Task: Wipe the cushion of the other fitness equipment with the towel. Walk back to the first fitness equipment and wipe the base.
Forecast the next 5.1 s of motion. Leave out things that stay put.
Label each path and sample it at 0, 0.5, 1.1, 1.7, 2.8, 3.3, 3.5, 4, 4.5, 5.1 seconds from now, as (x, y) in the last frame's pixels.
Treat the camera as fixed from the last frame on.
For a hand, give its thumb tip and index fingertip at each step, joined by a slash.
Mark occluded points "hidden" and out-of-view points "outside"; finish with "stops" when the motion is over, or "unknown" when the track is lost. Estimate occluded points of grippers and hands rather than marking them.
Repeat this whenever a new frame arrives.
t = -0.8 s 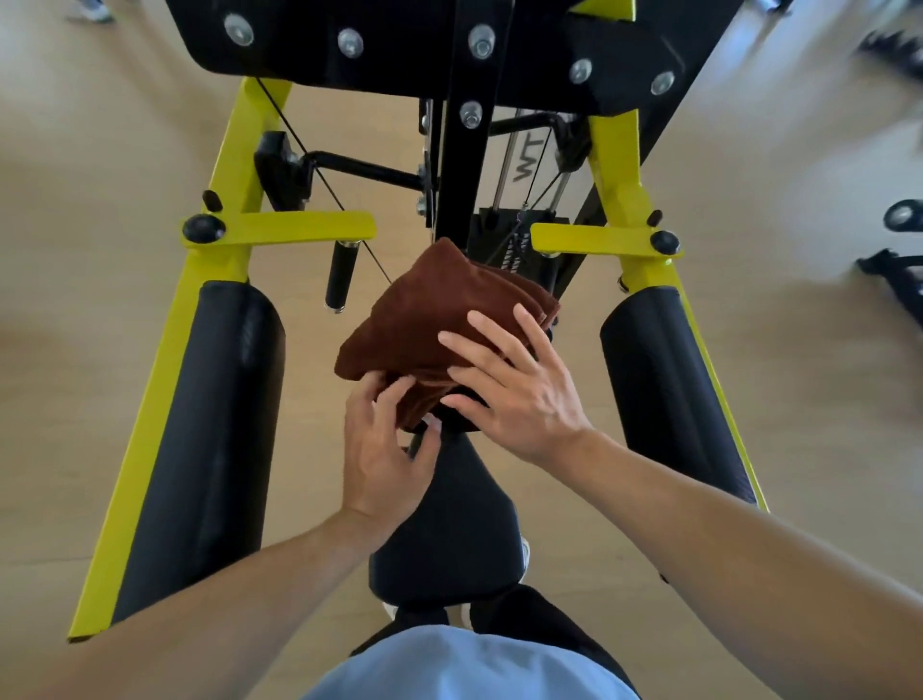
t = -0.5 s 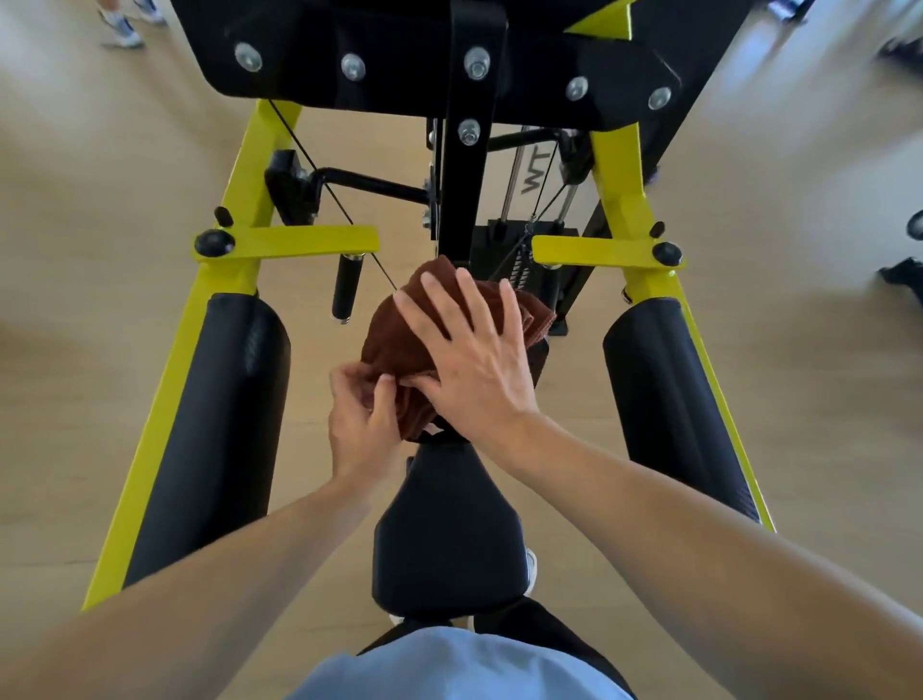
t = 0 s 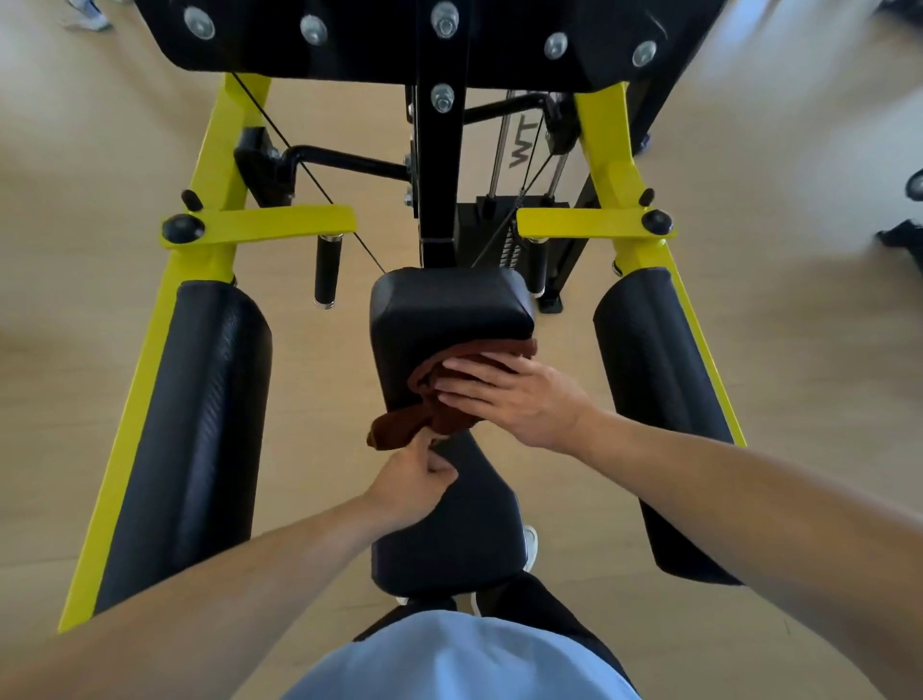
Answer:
brown towel: (444, 390) (492, 471) (536, 349) (529, 322) (426, 380) (539, 412) (576, 437) (677, 683) outside outside
left hand: (454, 465)/(446, 435) (458, 464)/(445, 432) (461, 353)/(471, 330) (498, 341)/(495, 259) (265, 338)/(292, 350) (308, 347)/(335, 358) (375, 406)/(386, 413) (634, 639)/(615, 619) outside outside
right hand: (497, 403)/(450, 384) (503, 483)/(484, 457) (574, 313)/(560, 304) (567, 278)/(543, 272) (385, 428)/(384, 411) (512, 452)/(513, 438) (533, 462)/(518, 451) (692, 659)/(681, 655) outside outside

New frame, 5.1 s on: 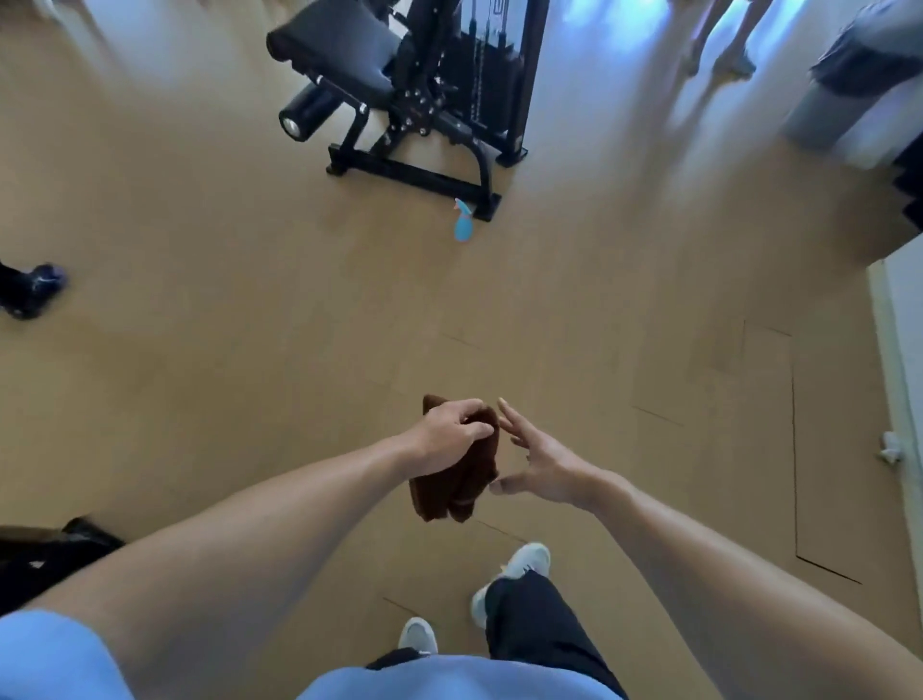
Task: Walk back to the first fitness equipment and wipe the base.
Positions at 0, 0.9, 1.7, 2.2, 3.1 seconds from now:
brown towel: (456, 471) (538, 113) (549, 32) (513, 56) (464, 107)
left hand: (486, 427)/(491, 437) (518, 96)/(521, 102) (530, 41)/(516, 48) (493, 58)/(491, 64) (453, 112)/(446, 120)
right hand: (492, 496)/(499, 404) (572, 110)/(566, 114) (572, 13)/(563, 25) (529, 44)/(530, 48) (478, 96)/(473, 100)

